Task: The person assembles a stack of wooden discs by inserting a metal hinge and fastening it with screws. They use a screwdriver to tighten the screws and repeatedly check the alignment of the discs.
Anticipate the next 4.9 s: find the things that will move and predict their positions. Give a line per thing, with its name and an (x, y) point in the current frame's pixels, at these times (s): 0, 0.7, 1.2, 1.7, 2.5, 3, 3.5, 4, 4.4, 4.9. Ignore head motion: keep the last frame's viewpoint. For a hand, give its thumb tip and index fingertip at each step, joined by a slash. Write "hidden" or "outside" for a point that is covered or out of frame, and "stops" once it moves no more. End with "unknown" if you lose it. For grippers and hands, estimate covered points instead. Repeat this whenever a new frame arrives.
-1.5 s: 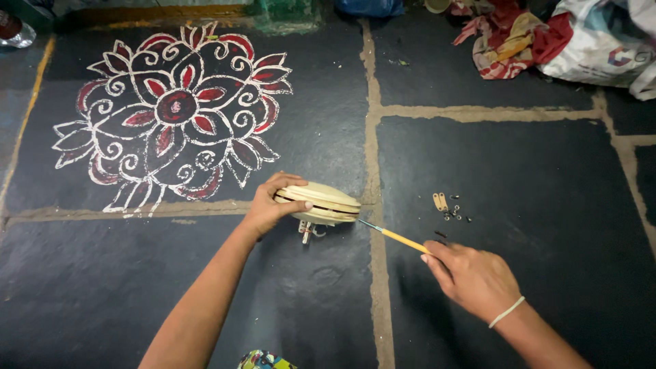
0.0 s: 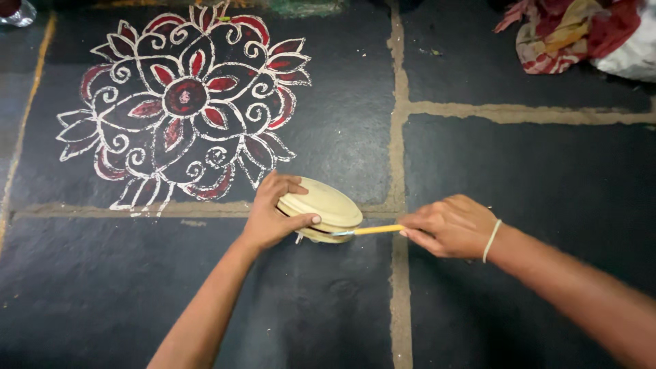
round cream stacked-disc assembly: (320, 209) (318, 210) (314, 201) (315, 200) (313, 202) (312, 198) (313, 197) (309, 207) (310, 204) (316, 192)
yellow screwdriver with green handle: (387, 229) (383, 232) (351, 217) (342, 221) (352, 263) (331, 264) (393, 261) (387, 238) (382, 222) (382, 211)
left hand: (314, 218)/(300, 194) (322, 240)/(315, 206) (321, 231)/(312, 187) (318, 225)/(307, 185) (324, 241)/(305, 184) (325, 235)/(299, 183) (319, 236)/(297, 183) (306, 252)/(291, 198) (306, 244)/(289, 194) (313, 198)/(287, 171)
right hand: (405, 233)/(398, 225) (394, 239)/(408, 236) (378, 212)/(386, 208) (379, 220)/(377, 218) (364, 295)/(354, 254) (327, 286)/(337, 255) (397, 290)/(400, 260) (401, 263)/(396, 237) (393, 241)/(386, 220) (390, 227)/(388, 216)

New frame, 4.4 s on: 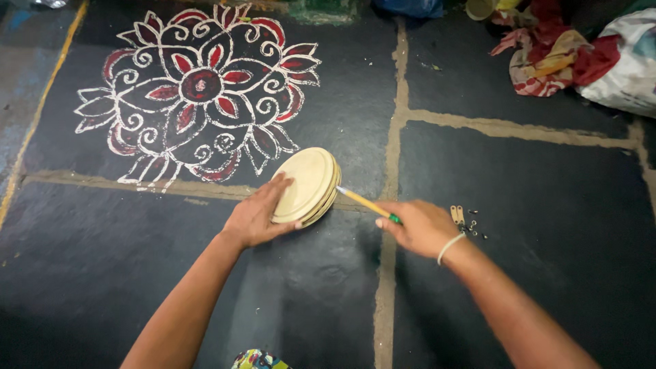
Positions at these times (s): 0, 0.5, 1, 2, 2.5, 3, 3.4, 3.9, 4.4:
round cream stacked-disc assembly: (305, 188) (313, 179) (304, 187) (375, 189) (373, 190) (367, 193) (370, 194) stops
yellow screwdriver with green handle: (371, 206) (372, 200) (358, 216) (439, 234) (408, 243) (418, 248) (502, 239) (458, 211) (453, 207)
left hand: (298, 224)/(287, 177) (309, 184)/(287, 158) (300, 190)/(280, 165) (405, 213)/(385, 175) (400, 221)/(379, 179) (392, 233)/(369, 181) (397, 231)/(361, 180) (383, 241)/(355, 184) (377, 248)/(360, 182)
right hand: (379, 224)/(375, 206) (379, 215)/(378, 207) (368, 233)/(366, 224) (448, 250)/(450, 244) (412, 260)/(411, 258) (427, 264)/(435, 265) (520, 265)/(514, 243) (483, 226)/(472, 210) (476, 226)/(467, 214)

